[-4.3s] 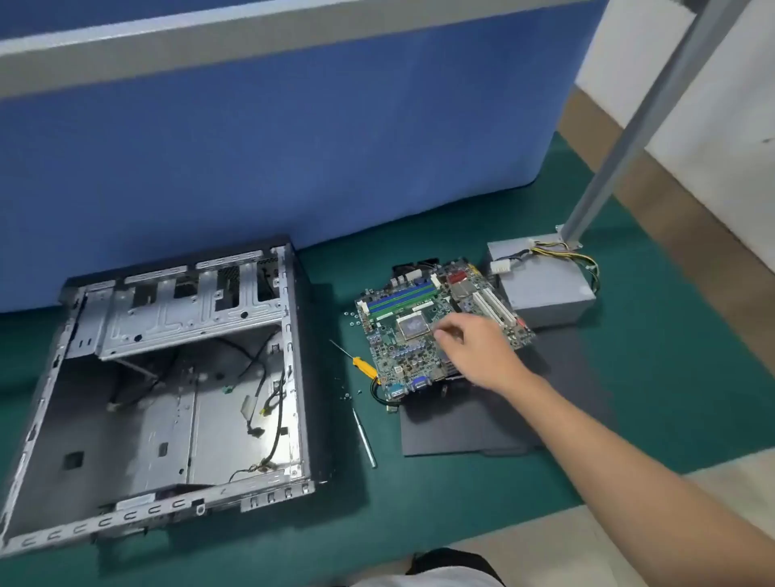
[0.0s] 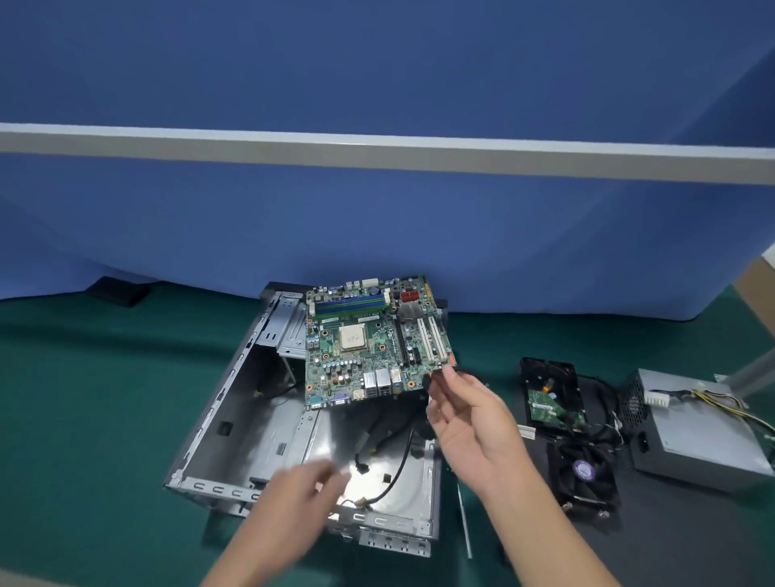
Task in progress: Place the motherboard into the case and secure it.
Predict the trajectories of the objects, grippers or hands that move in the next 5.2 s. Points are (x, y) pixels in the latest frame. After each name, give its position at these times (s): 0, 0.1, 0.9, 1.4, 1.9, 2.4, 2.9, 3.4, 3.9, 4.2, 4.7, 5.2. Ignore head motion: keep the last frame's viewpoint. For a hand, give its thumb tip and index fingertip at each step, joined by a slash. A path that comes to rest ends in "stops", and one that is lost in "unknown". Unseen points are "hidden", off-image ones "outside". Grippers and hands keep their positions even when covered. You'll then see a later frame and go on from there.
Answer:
green motherboard: hidden (372, 338) (343, 321) (343, 321) (343, 321) (369, 335) (347, 334) (342, 336) (336, 336) stops
short black cable with white tag: hidden hidden (340, 300) (377, 317) (399, 332) (389, 331) (380, 330) (372, 329) (360, 341) (356, 342) (350, 340) (351, 345)

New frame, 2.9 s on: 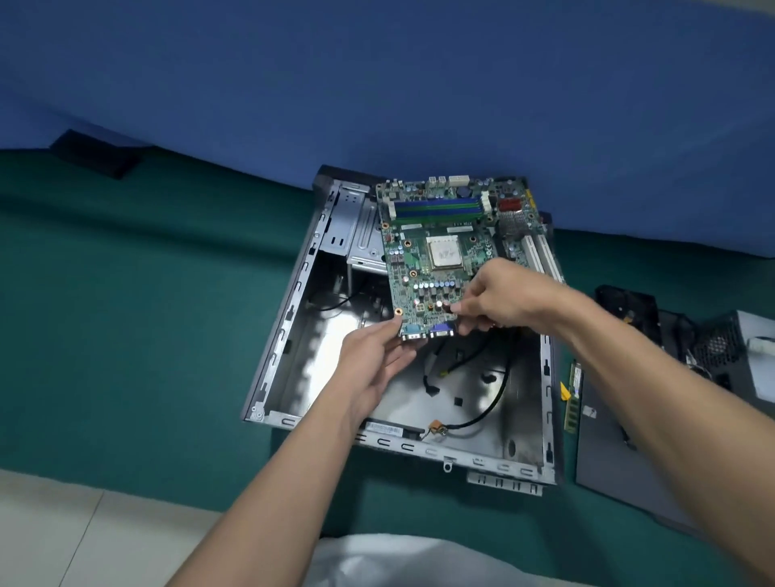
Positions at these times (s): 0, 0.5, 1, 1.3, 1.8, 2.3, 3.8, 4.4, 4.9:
short black cable with white tag: (520, 254) (501, 250) (468, 261) (464, 261) (457, 259) (456, 265) (432, 271) (433, 268) (472, 271)
left hand: (405, 322)/(410, 322) (407, 326)/(408, 327) (403, 322)/(410, 325) (403, 321)/(409, 325) (403, 321)/(410, 321) (403, 321)/(410, 322) (403, 321)/(415, 323) (403, 322)/(415, 323) (402, 354)/(412, 329)
right hand: (446, 308)/(460, 328) (474, 200)/(476, 216) (434, 307)/(432, 306) (430, 311)/(425, 309) (425, 311)/(431, 315) (427, 302)/(445, 319) (425, 313)/(439, 309) (443, 304)/(439, 308) (483, 338)/(484, 289)

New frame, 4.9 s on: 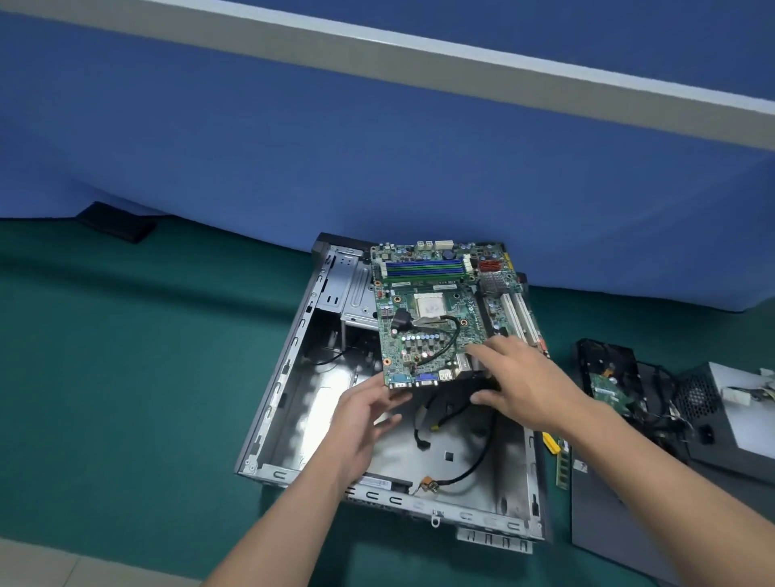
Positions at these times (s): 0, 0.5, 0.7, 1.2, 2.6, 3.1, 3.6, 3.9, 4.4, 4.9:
green motherboard: (454, 313) (465, 315) (484, 315) (559, 326) (423, 457) (423, 458) (435, 460) (437, 463) (411, 464) (429, 458)
short black cable with white tag: (453, 329) (453, 329) (475, 319) (558, 326) (406, 427) (400, 436) (403, 438) (405, 442) (392, 431) (402, 428)
bundle of black case cables: (466, 430) (466, 430) (466, 430) (479, 410) (397, 337) (443, 374) (474, 388) (471, 382) (425, 365) (436, 375)
left hand: (391, 406)/(401, 381) (391, 411)/(399, 393) (425, 431)/(421, 417) (482, 434)/(477, 437) (354, 330)/(363, 336) (435, 385)/(415, 387) (486, 410)/(467, 404) (474, 406)/(452, 400) (405, 368)/(398, 367) (419, 393)/(408, 383)
right hand: (467, 390)/(466, 343) (461, 366)/(463, 339) (473, 372)/(484, 348) (549, 380)/(558, 352) (421, 504)/(421, 450) (412, 500)/(410, 459) (417, 503)/(420, 478) (418, 508)/(421, 482) (405, 504)/(415, 482) (413, 495)/(426, 473)

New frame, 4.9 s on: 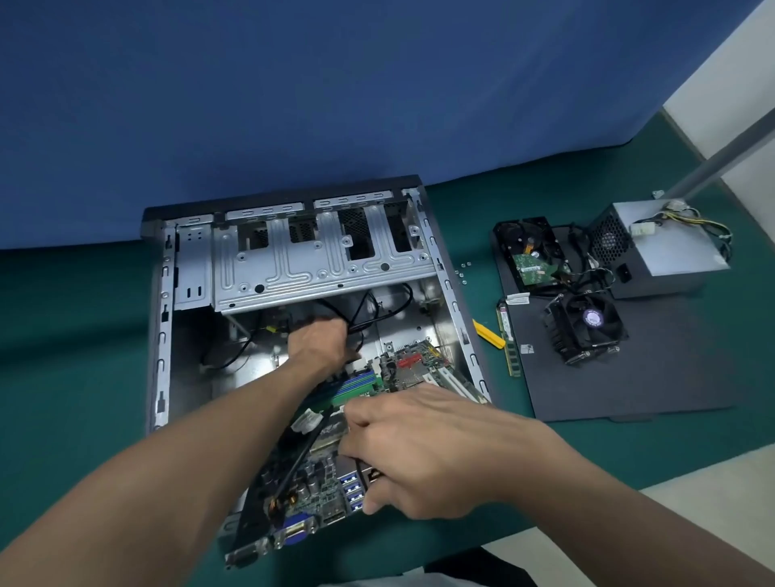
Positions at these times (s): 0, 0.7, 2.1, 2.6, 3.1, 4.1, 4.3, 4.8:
green motherboard: (363, 442) (366, 453) (357, 446) (352, 385) (359, 366) stops
short black cable with white tag: (320, 424) (324, 430) (324, 428) (318, 372) (340, 365) (311, 363) (314, 372) (318, 383)
bundle of black case cables: (363, 321) (357, 323) (328, 311) (249, 356) (250, 377) (343, 360) (352, 366) (351, 378)
left hand: (352, 347)/(337, 342) (337, 351)/(335, 347) (296, 329)/(296, 327) (302, 300)/(297, 304) (300, 316)/(295, 319) (379, 448)/(387, 445) (364, 441)/(376, 456) (351, 455)/(361, 476)
right hand: (355, 498)/(367, 458) (361, 509)/(367, 464) (366, 502)/(375, 460) (342, 435)/(347, 402) (374, 405)/(356, 383) (364, 414)/(366, 402) (360, 427)/(364, 412) (370, 432)/(361, 433)

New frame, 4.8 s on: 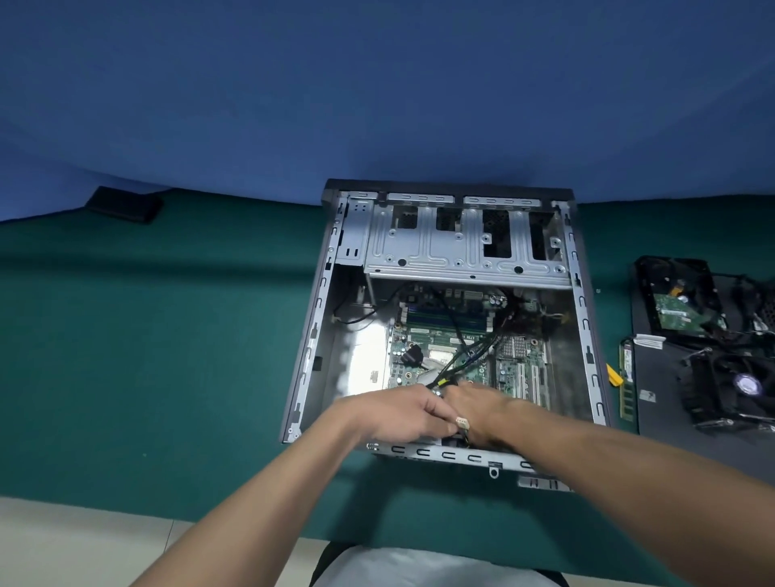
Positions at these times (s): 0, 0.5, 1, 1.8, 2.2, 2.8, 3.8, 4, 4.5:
green motherboard: (466, 359) (471, 364) (465, 379) (458, 378) (456, 368) (465, 366) (469, 374) stops
short black cable with white tag: (424, 361) (428, 368) (440, 374) (433, 369) (433, 370) (428, 369) (433, 374) (432, 374) (438, 371)
bundle of black case cables: (470, 358) (474, 358) (459, 373) stops
left hand: (454, 426)/(458, 447) (452, 422)/(457, 437) (343, 311)/(330, 251) (335, 315)/(328, 251) (338, 318)/(325, 259) (385, 382)/(382, 385) (387, 386)/(382, 386) (371, 369)/(370, 351) (338, 345)/(331, 291)
right hand: (461, 420)/(452, 418) (480, 435)/(480, 436) (413, 316)/(433, 326) (427, 316)/(439, 323) (476, 431)/(479, 438) (464, 412)/(455, 424) (463, 425)/(461, 439) (467, 430)/(467, 442) (394, 321)/(417, 305)

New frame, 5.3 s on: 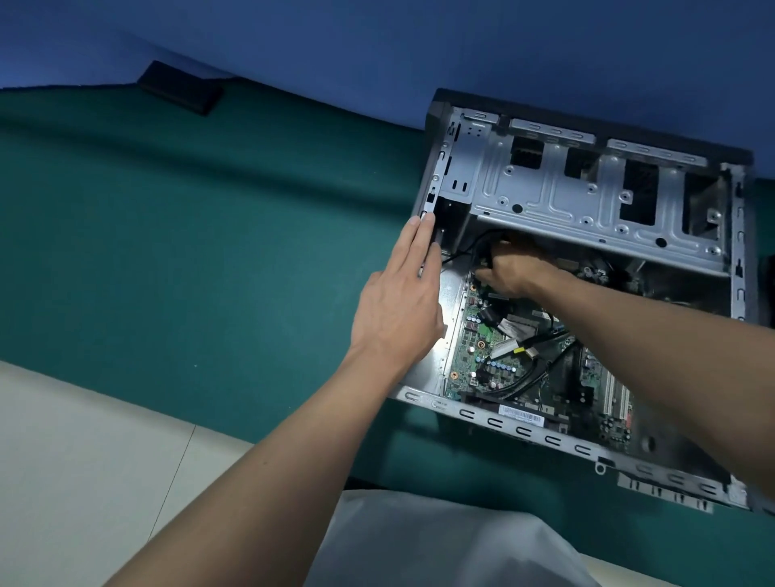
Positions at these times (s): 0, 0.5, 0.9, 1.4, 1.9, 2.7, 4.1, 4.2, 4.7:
green motherboard: (542, 346) (550, 347) (547, 343) (537, 347) (534, 345) (553, 349) (553, 347) (565, 350) (563, 348)
short black cable with white tag: (515, 330) (516, 337) (508, 332) (498, 330) (496, 331) (503, 329) (495, 318) (507, 323) (508, 322)
bundle of black case cables: (547, 352) (547, 352) (577, 343) (572, 335) (572, 331) (550, 332) (603, 332) (612, 337) (596, 340)
left hand: (429, 291)/(429, 240) (458, 317)/(451, 293) (558, 377)/(536, 377) (552, 371)/(537, 370) (553, 373)/(543, 373) (511, 353)/(506, 360) (572, 390)/(572, 390) (573, 394)/(577, 395) (563, 374)/(562, 380)
right hand: (471, 271)/(485, 274) (599, 323)/(604, 313) (602, 359)/(633, 320) (603, 332)/(634, 312) (606, 312)/(615, 317) (601, 324)/(583, 321) (555, 394)/(530, 364) (551, 394)/(530, 376) (544, 409)/(537, 406)

